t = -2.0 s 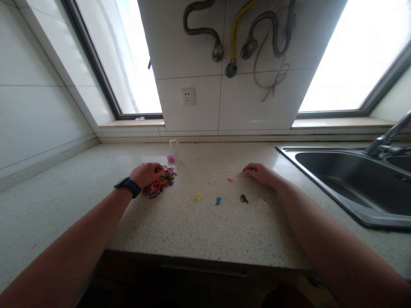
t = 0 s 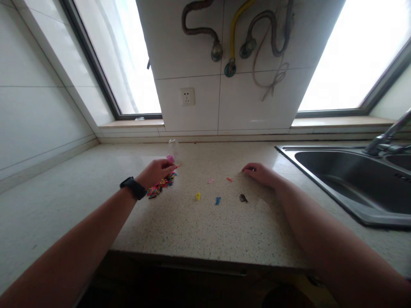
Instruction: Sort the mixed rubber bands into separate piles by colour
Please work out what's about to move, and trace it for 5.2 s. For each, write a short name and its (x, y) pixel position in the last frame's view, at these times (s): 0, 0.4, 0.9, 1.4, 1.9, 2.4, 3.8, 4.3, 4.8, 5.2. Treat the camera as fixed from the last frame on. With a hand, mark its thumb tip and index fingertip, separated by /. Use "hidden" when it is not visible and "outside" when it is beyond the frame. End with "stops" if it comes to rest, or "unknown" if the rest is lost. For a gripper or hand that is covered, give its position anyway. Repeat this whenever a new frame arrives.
red rubber band: (177, 166) (206, 178) (230, 177) (229, 180) (229, 180) (229, 180) (229, 180) (229, 180) (229, 180) hidden
blue rubber band: hidden hidden hidden hidden hidden hidden (177, 172) (212, 158) (224, 169) (217, 178)
left hand: (177, 168)/(176, 171) (204, 179)/(203, 181) (228, 176)/(226, 177) (226, 178)/(223, 178) (210, 174)/(209, 176) (153, 158)/(158, 162) stops
right hand: (245, 171)/(243, 172) (244, 171)/(242, 172) (244, 171)/(242, 172) (244, 170)/(243, 172) (244, 171)/(242, 172) (244, 169)/(241, 169) (181, 172)/(182, 172) (214, 162)/(216, 164) (226, 172)/(228, 174) (221, 182)/(223, 182)

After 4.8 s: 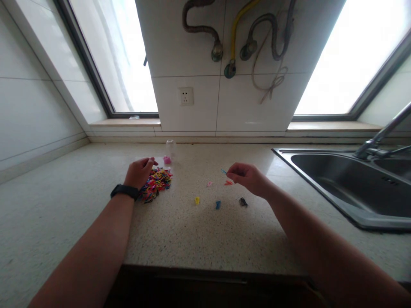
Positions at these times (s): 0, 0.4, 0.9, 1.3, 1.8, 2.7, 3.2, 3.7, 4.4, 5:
blue rubber band: (225, 172) (217, 182) (220, 198) (220, 203) (220, 203) hidden hidden hidden hidden hidden
black rubber band: hidden hidden hidden hidden hidden hidden hidden (174, 175) (236, 188) (244, 201)
left hand: (154, 160)/(157, 165) (152, 161)/(157, 165) (153, 162)/(157, 165) (154, 162)/(158, 166) (153, 161)/(157, 166) (166, 175)/(166, 176) (166, 179)/(167, 179) (174, 176)/(172, 176) (232, 190)/(229, 187) (246, 199)/(242, 199)
right hand: (227, 175)/(228, 177) (222, 186)/(224, 186) (227, 199)/(226, 199) (227, 201)/(224, 201) (224, 200)/(221, 200) (237, 179)/(235, 180) (241, 178)/(239, 179) (239, 176)/(238, 178) (243, 166)/(242, 169) (243, 168)/(241, 170)

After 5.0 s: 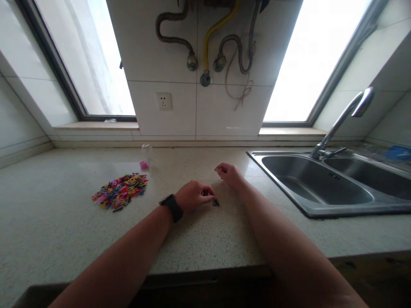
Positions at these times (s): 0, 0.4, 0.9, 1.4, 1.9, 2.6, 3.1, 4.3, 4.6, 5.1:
yellow rubber band: hidden hidden hidden hidden hidden hidden hidden hidden (143, 181) (175, 175)
left hand: (216, 199)/(214, 199) (216, 200)/(214, 199) (210, 192)/(208, 192) (146, 162)/(151, 168) (134, 160)/(140, 166) (129, 156)/(139, 162) (131, 156)/(141, 164) (136, 158)/(144, 164) stops
right hand: (217, 170)/(216, 172) (214, 173)/(213, 174) (214, 173)/(213, 175) (213, 174)/(213, 176) (206, 175)/(204, 177) (157, 187)/(148, 182) (150, 190)/(143, 186) (161, 184)/(145, 185) (158, 184)/(145, 183) (177, 177)/(178, 176)

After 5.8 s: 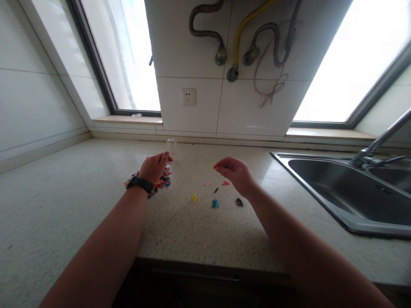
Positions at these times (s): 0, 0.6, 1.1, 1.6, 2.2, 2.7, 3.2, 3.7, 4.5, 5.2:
yellow rubber band: (215, 167) (201, 186) (195, 199) (194, 199) hidden hidden hidden hidden hidden hidden
black rubber band: (216, 190) (216, 190) (216, 190) (216, 190) (216, 190) (218, 191) (218, 190) (225, 174) (240, 200) (242, 202)
left hand: (168, 153)/(172, 161) (170, 155)/(173, 162) (173, 156)/(176, 164) (176, 158)/(179, 167) (200, 171)/(200, 177) (216, 193)/(213, 192) (216, 191)/(214, 191) (223, 177)/(221, 180) (237, 201)/(235, 200) (238, 205)/(234, 204)
right hand: (216, 168)/(217, 167) (204, 187)/(202, 187) (199, 199)/(197, 199) (206, 186)/(204, 186) (246, 164)/(243, 163) (247, 174)/(245, 174) (246, 176)/(243, 176) (245, 177)/(242, 178) (243, 179)/(240, 180) (244, 180)/(241, 181)

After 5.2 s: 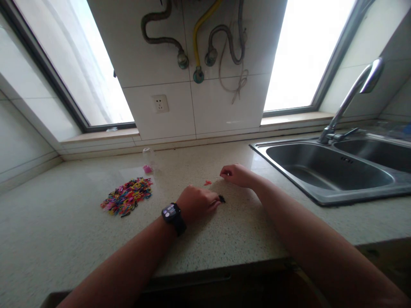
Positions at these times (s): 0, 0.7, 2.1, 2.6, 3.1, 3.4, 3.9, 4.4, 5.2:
yellow rubber band: hidden hidden hidden hidden (142, 168) (145, 161) (183, 171) (196, 179) (198, 178)
tangled yellow and orange rubber bands: hidden hidden hidden hidden (141, 168) (145, 162) (182, 170) (194, 178) (193, 179)
left hand: (218, 203)/(215, 202) (169, 176)/(171, 176) (143, 181)/(144, 181) (143, 179)/(143, 181) (144, 169)/(143, 171) (147, 162)/(147, 164) (180, 172)/(180, 173) (193, 179)/(193, 180) (193, 180)/(193, 182)
right hand: (224, 176)/(222, 178) (226, 176)/(225, 177) (228, 176)/(228, 177) (228, 176)/(228, 177) (228, 176)/(228, 177) (225, 176)/(225, 178) (210, 179)/(208, 179) (197, 181)/(197, 181) (202, 178)/(203, 179)

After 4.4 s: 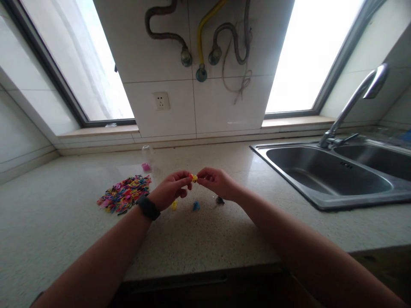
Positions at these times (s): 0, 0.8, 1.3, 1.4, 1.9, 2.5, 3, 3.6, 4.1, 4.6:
yellow rubber band: (195, 179) (198, 178) (203, 172) (203, 172) (185, 189) (173, 204) (173, 205) hidden hidden hidden
tangled yellow and orange rubber bands: (193, 178) (193, 179) (188, 174) (186, 173) (182, 170) (184, 171) (184, 172) (191, 176) stops
left hand: (192, 179)/(192, 180) (192, 179)/(192, 181) (187, 175)/(187, 176) (185, 174)/(185, 175) (181, 170)/(180, 172) (183, 172)/(182, 173) (184, 173)/(183, 174) (190, 175)/(189, 179) stops
right hand: (196, 181)/(197, 181) (201, 178)/(203, 180) (203, 174)/(206, 175) (204, 173)/(206, 175) (190, 189)/(191, 190) (180, 203)/(180, 203) (190, 183)/(192, 184) (189, 181)/(191, 176) (192, 179)/(192, 178) (195, 179)/(194, 178)

